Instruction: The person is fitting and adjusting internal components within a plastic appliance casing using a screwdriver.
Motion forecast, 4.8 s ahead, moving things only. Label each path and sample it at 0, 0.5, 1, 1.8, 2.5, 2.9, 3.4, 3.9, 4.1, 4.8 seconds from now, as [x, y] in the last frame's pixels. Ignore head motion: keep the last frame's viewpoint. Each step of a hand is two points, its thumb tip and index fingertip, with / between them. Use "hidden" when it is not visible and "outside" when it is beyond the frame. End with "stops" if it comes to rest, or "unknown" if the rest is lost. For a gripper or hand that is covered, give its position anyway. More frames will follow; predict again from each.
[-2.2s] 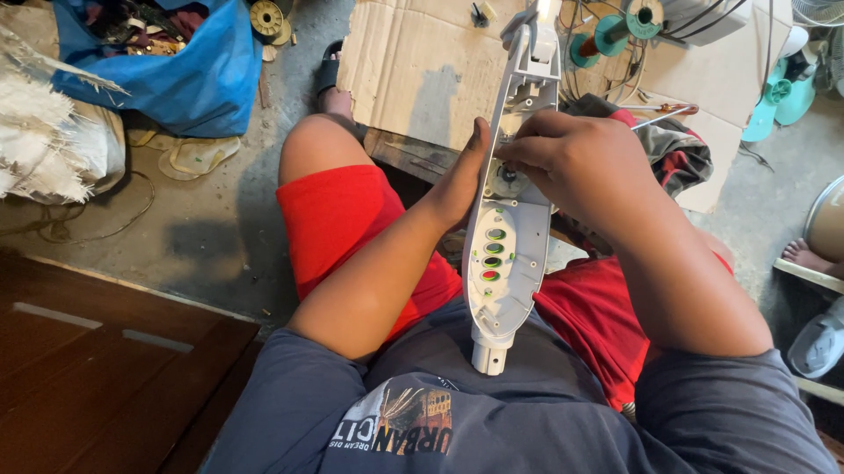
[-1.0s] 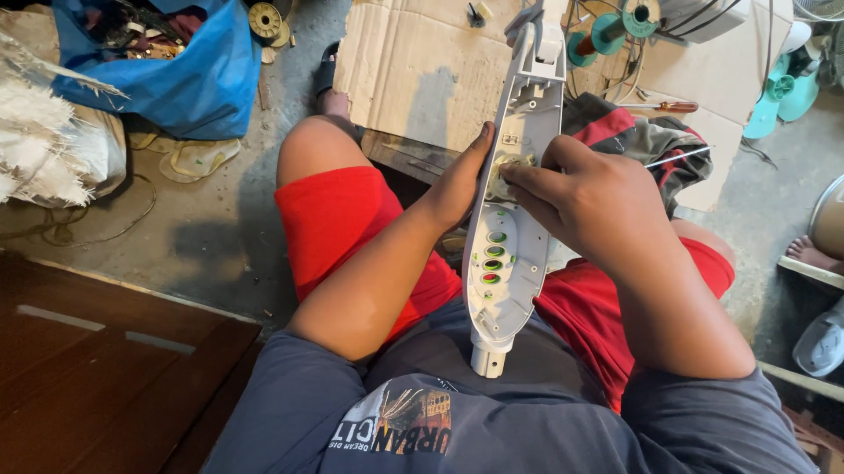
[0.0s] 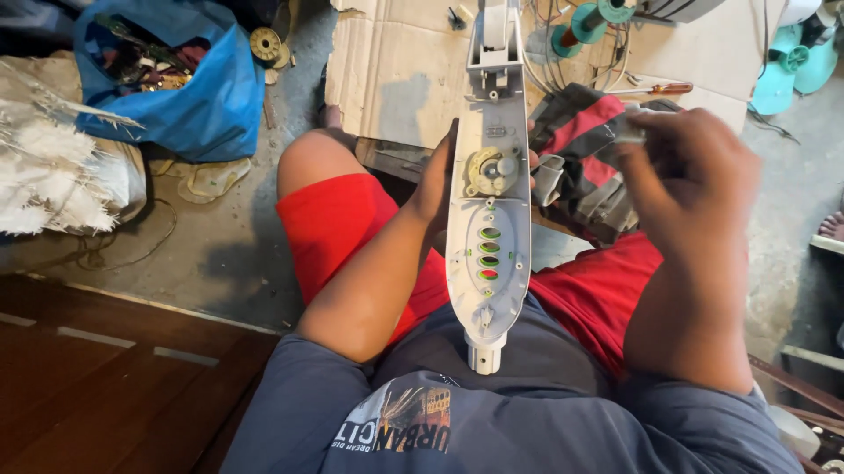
white plastic fan casing: [491, 198] [504, 201] [499, 195] [420, 175] [427, 177] [428, 178] [428, 177] [436, 170] [439, 171] [431, 167]
thin metal screwdriver rod: [620, 138] [628, 114] [529, 136] [559, 133] hidden hidden hidden hidden hidden [711, 159]
red, black and grey cloth: [587, 155] [587, 155] [587, 155] [587, 155] [602, 143] [617, 142] [648, 135] [676, 164] [677, 153] [683, 137]
left hand: [457, 123]/[525, 127] [463, 129]/[516, 132] [458, 129]/[509, 133] [403, 107]/[458, 111] [384, 104]/[449, 100] [373, 107]/[446, 99] [373, 108]/[448, 103] [385, 100]/[465, 94] [389, 101]/[466, 96] [397, 104]/[463, 105]
right hand: [623, 152]/[631, 120] [508, 160]/[507, 148] [544, 146]/[538, 122] [483, 124]/[484, 121] [597, 140]/[591, 145] [604, 155]/[606, 153] [590, 196]/[602, 173] [725, 191]/[746, 174] [674, 199]/[672, 165] [605, 153]/[616, 149]

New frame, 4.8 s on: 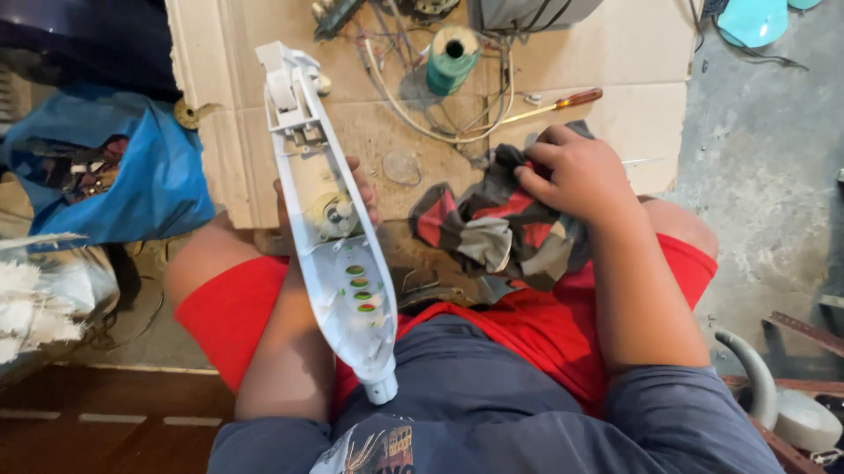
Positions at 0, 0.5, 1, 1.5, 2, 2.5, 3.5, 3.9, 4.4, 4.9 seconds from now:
white plastic fan casing: [334, 234] [346, 222] [370, 240] [366, 268] [353, 274] [351, 280] [366, 272] stops
thin metal screwdriver rod: [636, 161] [627, 126] [499, 132] [360, 229] [357, 227] hidden hidden hidden hidden hidden
red, black and grey cloth: [514, 217] [454, 235] stops
left hand: [277, 185]/[356, 159] [293, 169]/[360, 157] [317, 183]/[375, 166] [307, 212]/[358, 206] [292, 222]/[348, 203] [300, 223]/[346, 216] [318, 217]/[362, 196] [319, 216]/[364, 200] [315, 215]/[365, 198] [316, 217]/[361, 208]
right hand: [522, 172]/[536, 163] [537, 110]/[539, 90] [536, 132]/[534, 123] [358, 246]/[349, 240] [351, 236]/[344, 236] [337, 253]/[322, 256] [343, 250]/[334, 238] [344, 256]/[332, 245] [341, 260]/[322, 251] [364, 247]/[360, 232]

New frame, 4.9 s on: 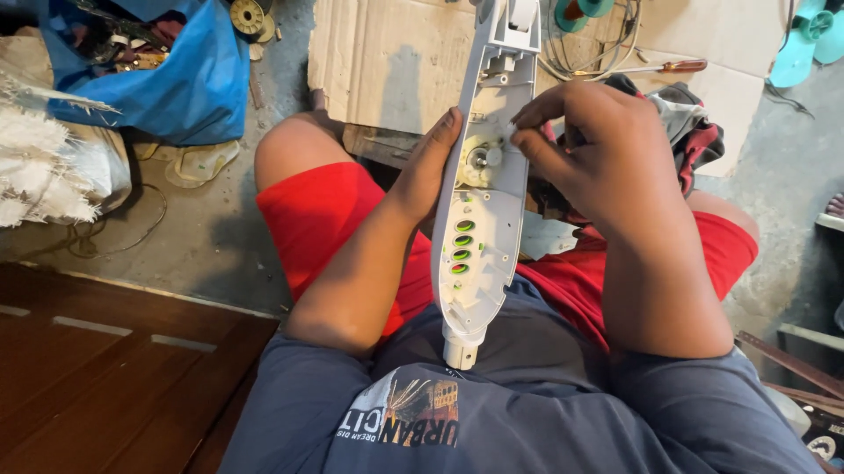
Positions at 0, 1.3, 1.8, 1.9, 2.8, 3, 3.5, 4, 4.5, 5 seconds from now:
thin metal screwdriver rod: hidden [608, 109] [604, 106] [606, 103] [624, 75] [624, 74] hidden hidden hidden hidden
right hand: [522, 147]/[531, 126] [495, 149]/[484, 143] [498, 160]/[485, 148] [494, 154]/[485, 144] [530, 120]/[524, 108] [534, 122]/[522, 110] [511, 151]/[502, 120] [494, 159]/[481, 135] [480, 172]/[474, 150] [480, 167]/[475, 151]

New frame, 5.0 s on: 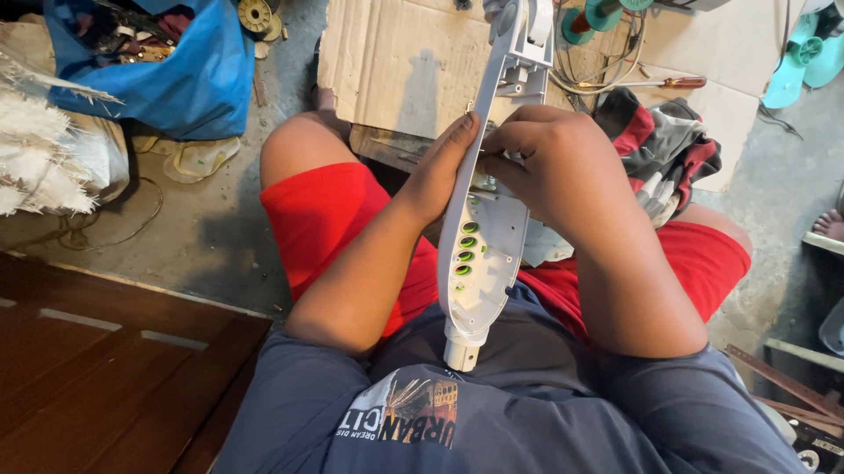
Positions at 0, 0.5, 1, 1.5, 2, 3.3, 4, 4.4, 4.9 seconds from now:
thin metal screwdriver rod: hidden [567, 126] [560, 157] [550, 156] [547, 187] [524, 199] hidden hidden hidden
left hand: [468, 120]/[498, 136] [458, 119]/[504, 122] [459, 117]/[512, 120] [455, 116]/[503, 117] [459, 115]/[507, 120] [458, 119]/[500, 121] [465, 112]/[496, 107] [457, 110]/[490, 109] [457, 110]/[488, 104]
right hand: [492, 167]/[488, 151] [582, 133]/[582, 118] [572, 165]/[572, 153] [561, 166]/[566, 156] [510, 199]/[504, 169] [493, 191]/[489, 182] [503, 181]/[506, 172] [505, 171]/[507, 161] [496, 172]/[504, 166]

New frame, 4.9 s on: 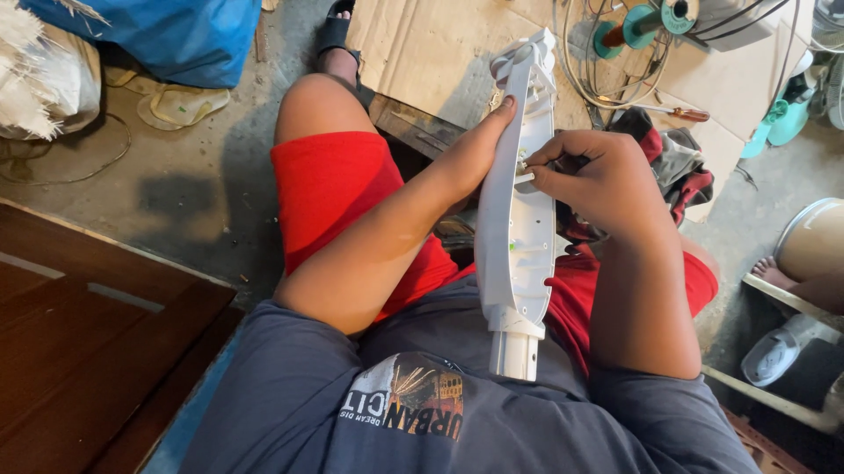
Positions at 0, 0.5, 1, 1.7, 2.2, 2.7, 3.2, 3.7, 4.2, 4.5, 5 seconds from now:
thin metal screwdriver rod: hidden hidden hidden hidden [658, 146] [693, 152] [674, 149] [687, 149] [668, 151] [666, 151] [696, 149]
left hand: [505, 103]/[526, 106] [504, 104]/[525, 107] [509, 107]/[527, 111] [519, 108]/[549, 113] [518, 110]/[544, 119] [524, 92]/[551, 124] [536, 95]/[556, 127] [537, 94]/[553, 129] [551, 90]/[555, 138] [544, 85]/[555, 129] [531, 95]/[555, 132]
right hand: [534, 172]/[542, 168] [525, 174]/[533, 166] [526, 172]/[533, 167] [539, 170]/[546, 181] [536, 173]/[542, 181] [567, 176]/[573, 177] [546, 176]/[550, 187] [560, 175]/[565, 179] [538, 180]/[549, 185] [534, 173]/[547, 178] [565, 174]/[572, 175]

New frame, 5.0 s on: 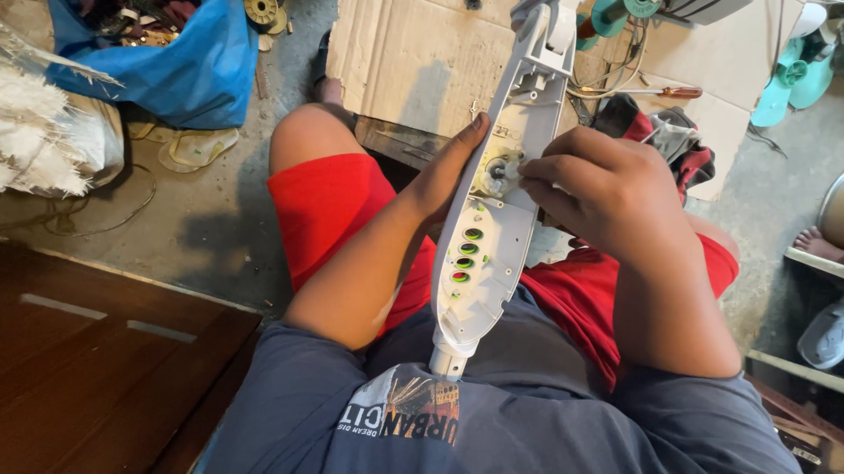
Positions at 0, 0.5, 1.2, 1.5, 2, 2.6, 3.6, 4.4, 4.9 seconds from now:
thin metal screwdriver rod: [649, 137] [621, 131] [637, 141] [627, 139] hidden hidden hidden hidden [644, 172]
left hand: [489, 101]/[521, 133] [485, 123]/[526, 124] [483, 125]/[524, 128] [500, 118]/[523, 135] [461, 136]/[521, 123] [477, 166]/[535, 135] [474, 166]/[532, 138] [466, 171]/[527, 141] [472, 176]/[520, 114]
right hand: [526, 175]/[532, 175] [495, 180]/[514, 185] [513, 184]/[526, 185] [502, 185]/[519, 186] [595, 154]/[586, 143] [502, 192]/[494, 172] [501, 177]/[494, 163] [511, 182]/[504, 170] [522, 215]/[529, 205]

